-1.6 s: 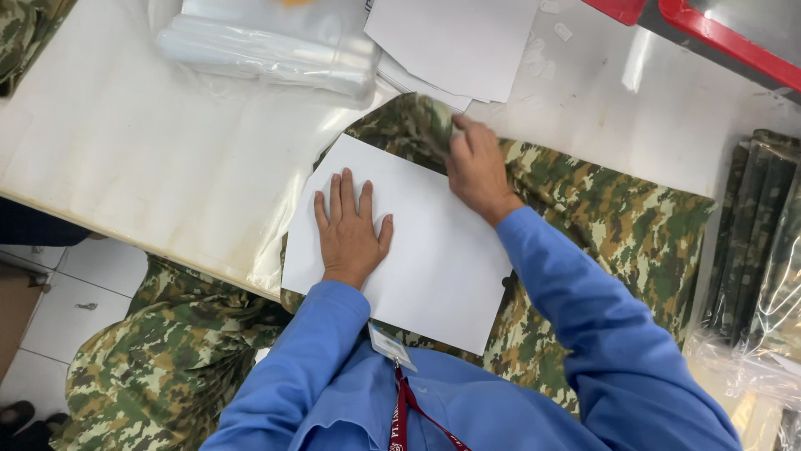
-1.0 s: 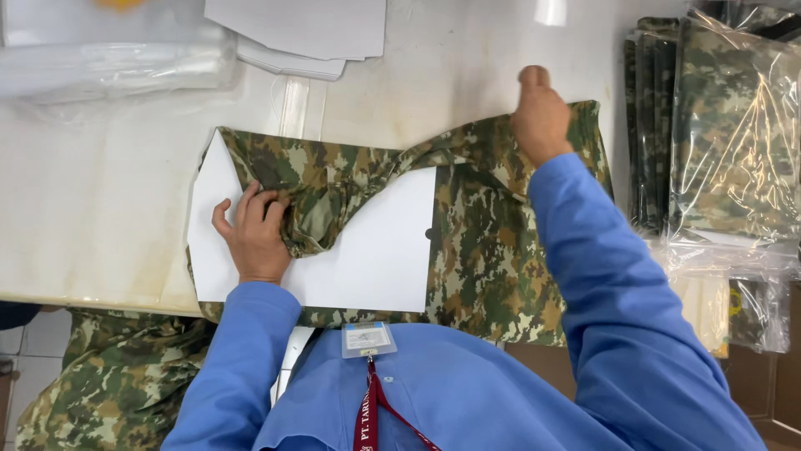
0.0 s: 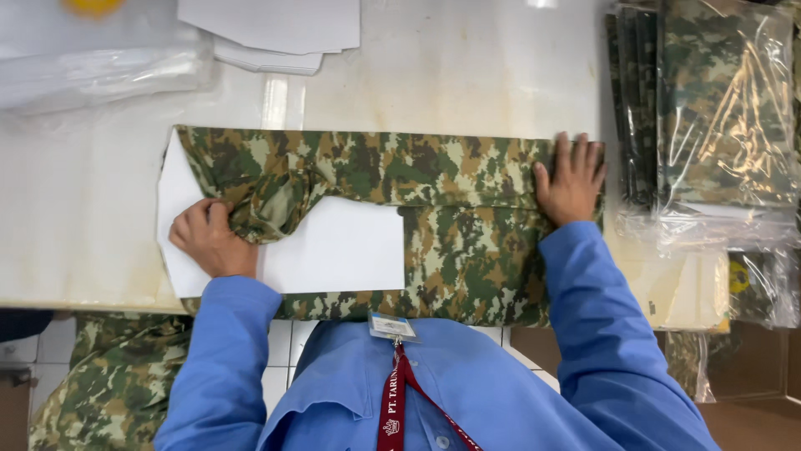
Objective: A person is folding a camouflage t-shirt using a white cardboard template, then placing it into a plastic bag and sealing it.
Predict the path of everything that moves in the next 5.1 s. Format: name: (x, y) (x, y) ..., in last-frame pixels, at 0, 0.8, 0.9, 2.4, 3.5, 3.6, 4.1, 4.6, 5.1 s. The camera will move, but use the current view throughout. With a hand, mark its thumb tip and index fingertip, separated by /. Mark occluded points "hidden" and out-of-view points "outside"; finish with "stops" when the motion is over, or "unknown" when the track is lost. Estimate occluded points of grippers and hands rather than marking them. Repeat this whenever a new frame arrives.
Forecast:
camouflage t-shirt: (413, 213) (387, 226) (383, 230) (403, 233) (400, 226) (399, 226) (383, 220) (352, 218) (348, 206)
white cardboard template: (300, 244) (183, 187) stops
left hand: (233, 210)/(236, 219) (224, 232)/(221, 225) (223, 232)/(221, 224) (197, 317)/(122, 328) (254, 242)/(270, 213) (276, 249)/(280, 223) (242, 235)/(208, 180) (216, 215)/(191, 161) (199, 214)/(152, 179)
right hand: (544, 171)/(570, 143) (337, 234)/(318, 222) (347, 249)/(338, 246) (552, 352)/(536, 362) (608, 259)/(583, 241) (598, 258)/(584, 244) (269, 188)/(245, 164) (242, 181)/(231, 172) (235, 209)/(227, 207)

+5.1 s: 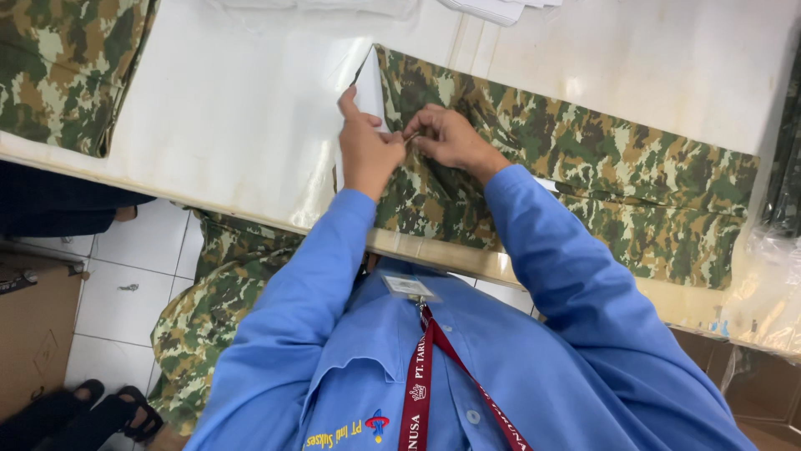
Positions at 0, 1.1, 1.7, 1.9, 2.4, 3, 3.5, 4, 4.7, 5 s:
camouflage t-shirt: (551, 169) (572, 184) (559, 162) (557, 157) (529, 180) (533, 174) (526, 177) (552, 190) (569, 194) (564, 183)
left hand: (390, 146)/(353, 100) (392, 155)/(385, 140) (390, 156)/(362, 130) (392, 155)/(362, 130) (390, 157)/(344, 119) (388, 159)/(343, 119) (390, 161)/(357, 129) (393, 158)/(372, 122) (483, 129)/(465, 96) (467, 130)/(443, 85)
right hand: (416, 148)/(409, 144) (509, 83)/(501, 69) (595, 22)/(598, 14) (584, 24)/(583, 5) (401, 130)/(393, 133) (392, 129)/(393, 137) (394, 139)/(394, 143) (408, 147)/(399, 152) (718, 218)/(739, 201) (716, 226)/(746, 207)

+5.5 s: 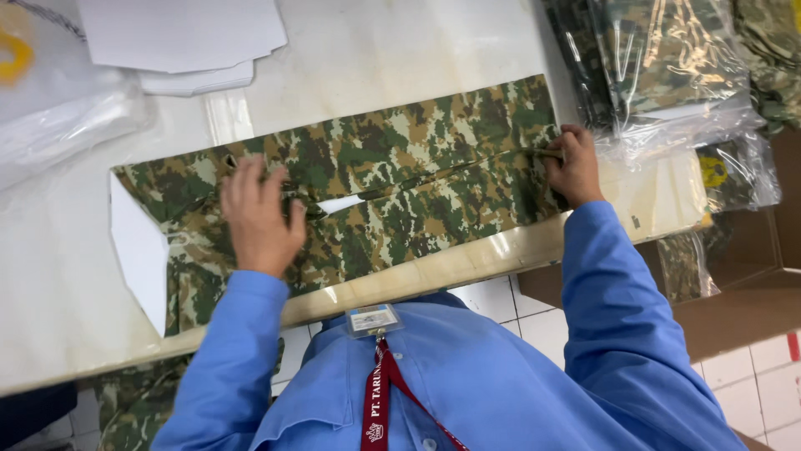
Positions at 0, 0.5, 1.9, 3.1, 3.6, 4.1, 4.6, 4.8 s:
camouflage t-shirt: (350, 200) (364, 194) (255, 203) (375, 177) (378, 189) (376, 204) (377, 184) (377, 184)
white cardboard template: (140, 251) (140, 251) hidden (377, 294) (387, 306) hidden hidden hidden
left hand: (296, 213)/(282, 180) (363, 215)/(361, 209) (60, 301)/(136, 270) (288, 284)/(280, 278) (322, 307)/(314, 300) (354, 207)/(337, 177) (355, 217)/(321, 176) (259, 158)/(255, 158)
right hand: (551, 166)/(556, 156) (538, 154)/(556, 146) (138, 283)/(96, 237) (455, 243)/(459, 249) (464, 278)/(474, 283) (376, 182)/(378, 157) (331, 167)/(328, 131) (328, 163)/(325, 127)

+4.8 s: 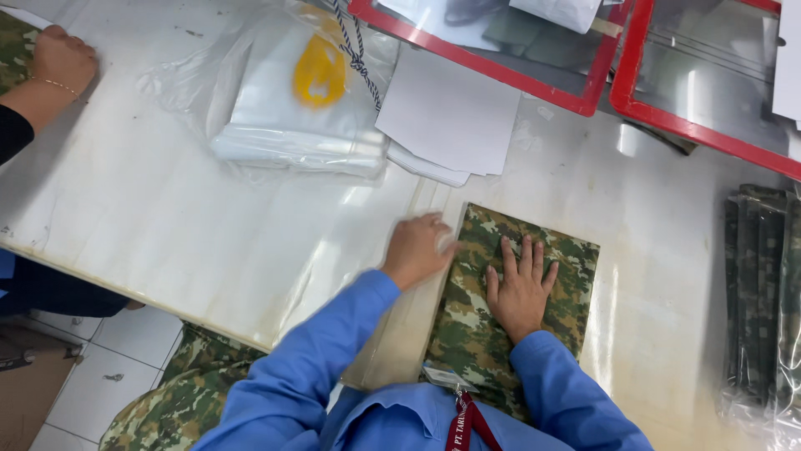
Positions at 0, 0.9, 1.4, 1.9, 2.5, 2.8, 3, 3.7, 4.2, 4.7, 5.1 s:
clear plastic bag with yellow logo: hidden (302, 88) (285, 81) (374, 203) (461, 273) (466, 270) (466, 271) (456, 307) (459, 298) (459, 285) (455, 299)
left hand: (452, 245)/(443, 240) (287, 122)/(271, 83) (231, 96)/(225, 46) (361, 267)/(361, 232) (427, 329)/(438, 297) (444, 351)/(440, 300) (444, 363)/(432, 306) (504, 395)/(494, 394) (497, 365)/(484, 373) (500, 360)/(490, 368) (504, 371)/(495, 368)
right hand: (492, 274)/(505, 246) (490, 274)/(505, 243) (492, 275)/(508, 246) (497, 281)/(512, 257) (576, 354)/(554, 346) (550, 364)/(555, 354) (547, 364)/(546, 360) (508, 377)/(517, 400) (505, 371)/(500, 388) (514, 368)/(519, 385) (502, 368)/(501, 385)

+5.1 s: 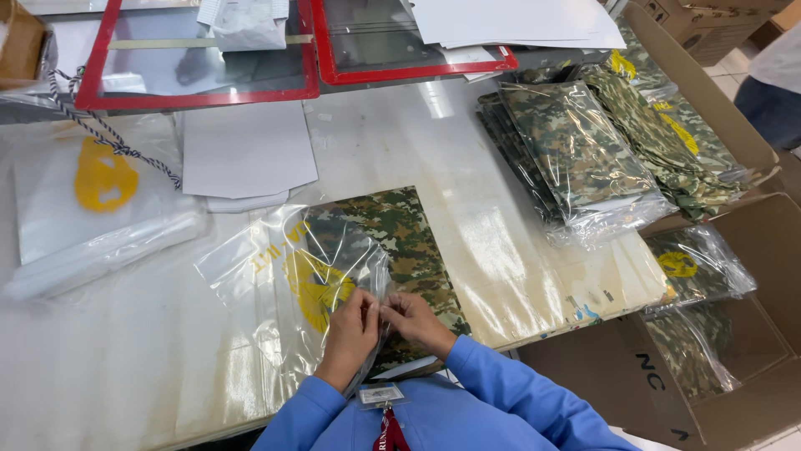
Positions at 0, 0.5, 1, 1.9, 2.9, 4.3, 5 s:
clear plastic bag with yellow logo: (310, 286) (306, 289) (302, 291) (331, 273) (334, 186) (310, 136) (328, 149)
left hand: (379, 314)/(372, 317) (362, 326)/(360, 339) (356, 323)/(352, 334) (365, 387)/(356, 355) (348, 316)/(268, 299) (355, 222)/(326, 178) (363, 236)/(329, 192)
right hand: (379, 314)/(387, 327) (377, 324)/(388, 334) (391, 343)/(381, 334) (348, 289)/(377, 244) (396, 314)/(435, 270) (367, 198)/(355, 155) (369, 213)/(375, 199)

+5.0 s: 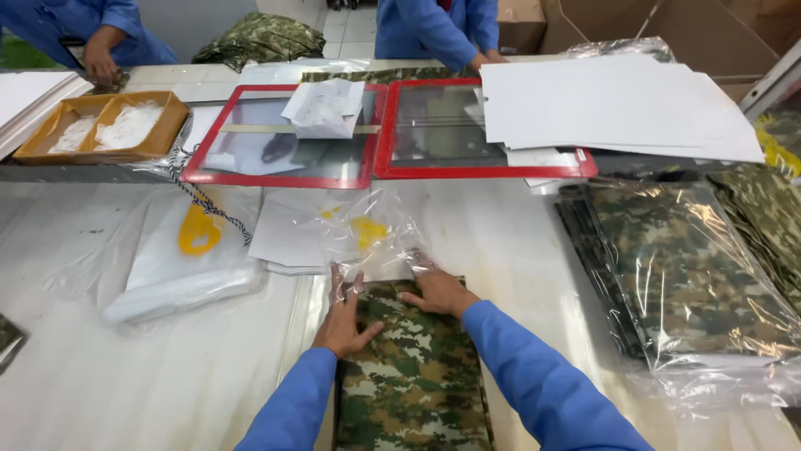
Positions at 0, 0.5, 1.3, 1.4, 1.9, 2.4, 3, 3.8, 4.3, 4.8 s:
camouflage t-shirt: (411, 370) (411, 370) (444, 354) (441, 349) (439, 350) (418, 377) (418, 377) (418, 377) (418, 377) (418, 355)
clear plastic bag with yellow logo: (369, 238) (362, 269) (362, 268) (361, 264) (373, 256) (388, 253) (411, 272) (411, 276) (414, 367) (420, 355)
left hand: (385, 335)/(360, 283) (400, 393)/(388, 339) (440, 316)/(441, 275) (436, 307)/(437, 277) (432, 282)/(441, 274) (448, 281)/(450, 278) (447, 325)/(454, 328) (343, 352)/(345, 354) outside (331, 444)/(328, 438)
right hand: (399, 309)/(412, 291) (410, 322)/(416, 283) (482, 308)/(494, 300) (484, 304)/(497, 296) (482, 304)/(483, 292) (442, 299)/(445, 306) (471, 327)/(482, 306) (479, 359)/(485, 361) outside outside

